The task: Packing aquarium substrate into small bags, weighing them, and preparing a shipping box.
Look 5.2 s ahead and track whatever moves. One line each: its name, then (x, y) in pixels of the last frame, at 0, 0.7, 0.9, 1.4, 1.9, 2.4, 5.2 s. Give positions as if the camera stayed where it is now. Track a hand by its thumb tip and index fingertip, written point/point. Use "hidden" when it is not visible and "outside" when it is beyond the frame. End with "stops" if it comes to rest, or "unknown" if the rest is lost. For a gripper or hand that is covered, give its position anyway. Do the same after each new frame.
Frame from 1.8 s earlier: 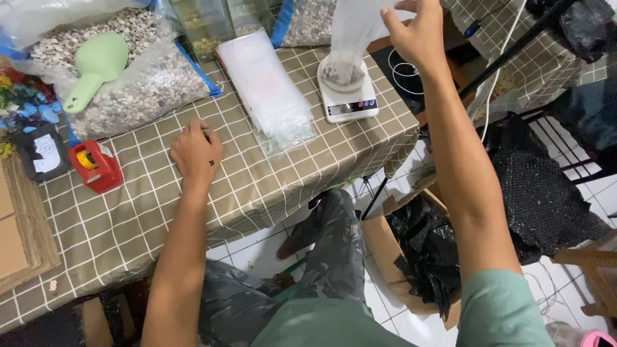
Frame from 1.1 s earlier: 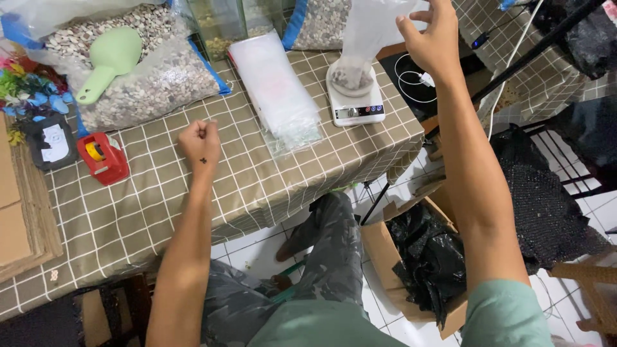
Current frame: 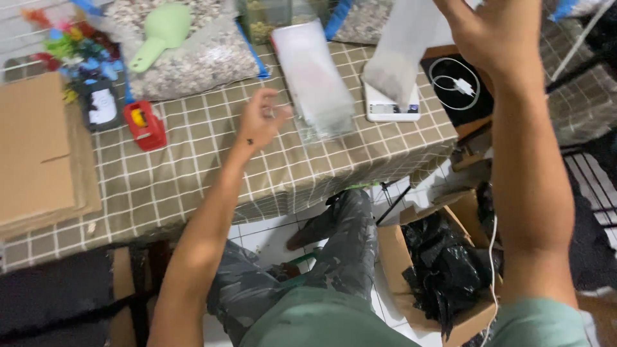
small clear plastic bag of gravel: (369, 54) (240, 94) (217, 85) (193, 77) (186, 68) (197, 86) outside
left hand: (291, 111)/(279, 94) (256, 165)/(255, 162) (231, 148)/(231, 152) (207, 142)/(205, 141) (210, 120)/(213, 127) (219, 120)/(218, 120) unknown

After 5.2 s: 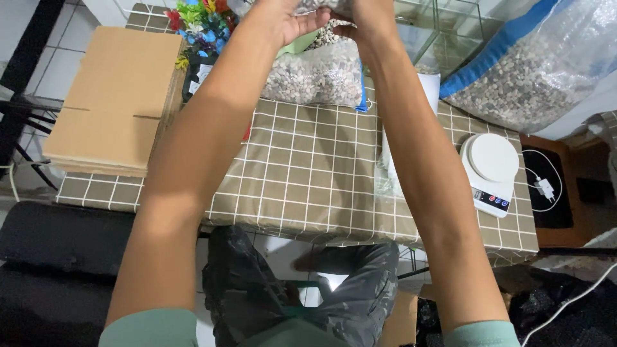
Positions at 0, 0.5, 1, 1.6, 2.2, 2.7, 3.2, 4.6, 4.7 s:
small clear plastic bag of gravel: (323, 7) outside (345, 2) (453, 90) (583, 212) (584, 146) (558, 132) (515, 153) (458, 150)
right hand: outside outside outside (512, 64)/(475, 79) outside outside (615, 117)/(616, 97) (559, 141)/(535, 136) (511, 147)/(492, 140)

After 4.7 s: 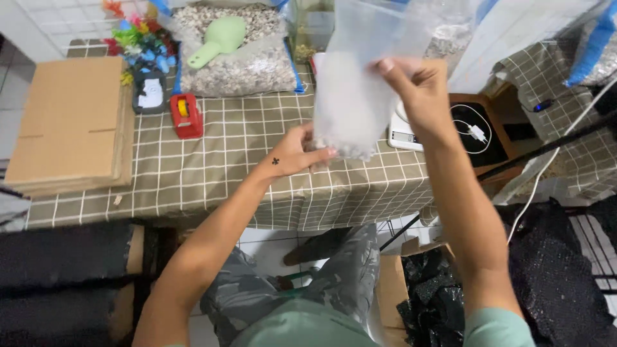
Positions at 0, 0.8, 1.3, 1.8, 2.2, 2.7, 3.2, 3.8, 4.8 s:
small clear plastic bag of gravel: (359, 85) (299, 79) (292, 85) (288, 90) (278, 88) (273, 106) stops
left hand: (335, 154)/(333, 131) (286, 148)/(282, 143) (287, 156)/(285, 157) (283, 153)/(284, 153) (277, 143)/(277, 144) (277, 137)/(278, 135) (275, 137)/(272, 124) (274, 135)/(268, 120) (274, 126)/(272, 128)
right hand: (383, 65)/(374, 67) (289, 149)/(292, 148) (293, 151)/(297, 149) (288, 152)/(292, 151) (289, 139)/(290, 138) (291, 137)/(292, 135) (285, 139)/(285, 138) (285, 138)/(283, 134) (286, 128)/(289, 130)

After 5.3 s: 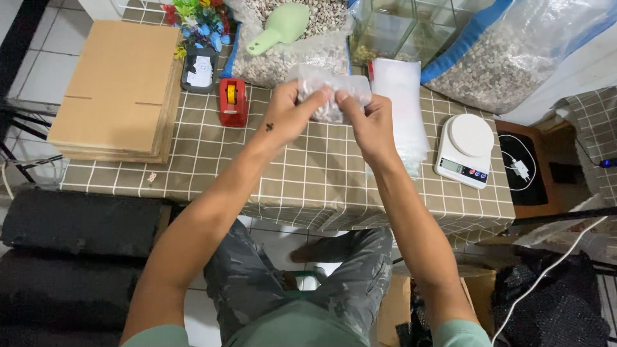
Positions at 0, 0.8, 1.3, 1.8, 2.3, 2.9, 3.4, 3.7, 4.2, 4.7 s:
small clear plastic bag of gravel: (330, 94) (319, 13) (322, 16) (326, 20) (329, 24) (356, 129) (365, 139) (356, 147) (357, 147) (358, 133)
light green plastic scoop: (282, 26) (282, 26) (282, 26) (282, 26) (282, 26) (282, 26) (282, 26) (308, 19) (282, 14) (278, 24)
left hand: (329, 91)/(325, 99) outside unknown
right hand: (337, 95)/(338, 104) (344, 66)/(338, 64) (325, 112)/(322, 108) (322, 114)/(323, 108) (330, 100)/(316, 109) (372, 111)/(368, 121) (372, 127)/(370, 132) (370, 136)/(368, 136) (371, 133)/(368, 135) (381, 109)/(377, 108)

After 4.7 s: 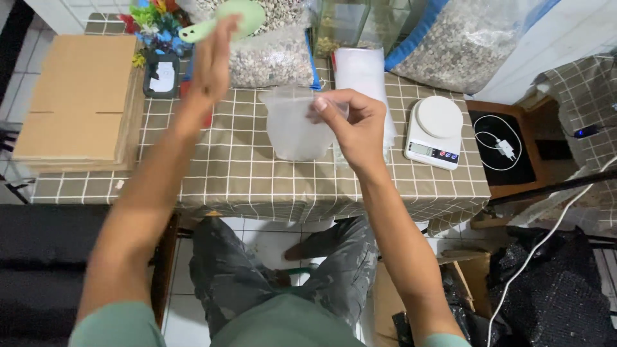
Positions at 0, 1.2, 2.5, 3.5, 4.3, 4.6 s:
small clear plastic bag of gravel: (299, 125) (333, 148) (286, 122) (279, 154) (262, 125) (259, 122)
left hand: (222, 39)/(242, 17) (290, 192)/(287, 196) (264, 156)/(262, 175) (243, 112)/(246, 142) (287, 168)/(276, 145) (294, 173)/(278, 146)
right hand: (317, 99)/(317, 98) (349, 76)/(324, 67) (290, 154)/(294, 178) (308, 123)/(305, 142) (272, 125)/(268, 119) (275, 122)/(269, 115)

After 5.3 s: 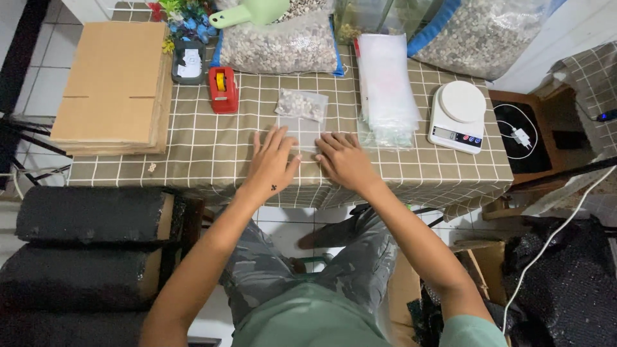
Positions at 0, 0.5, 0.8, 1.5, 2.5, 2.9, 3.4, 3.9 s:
small clear plastic bag of gravel: (301, 118) (301, 119) (303, 126) (304, 143) (307, 144) (307, 145) (301, 117) (297, 116)
left hand: (301, 160)/(298, 146) (304, 174)/(298, 150) (302, 189)/(299, 162) (293, 190)/(296, 172) (286, 135)/(292, 130) (285, 132)/(287, 137) (279, 129)/(277, 129) (254, 89)/(254, 69)
right hand: (319, 157)/(316, 142) (313, 128)/(315, 119) (309, 176)/(308, 153) (324, 188)/(323, 167) (326, 137)/(325, 130) (323, 137)/(324, 133) (325, 131)/(322, 130) (295, 141)/(293, 117)

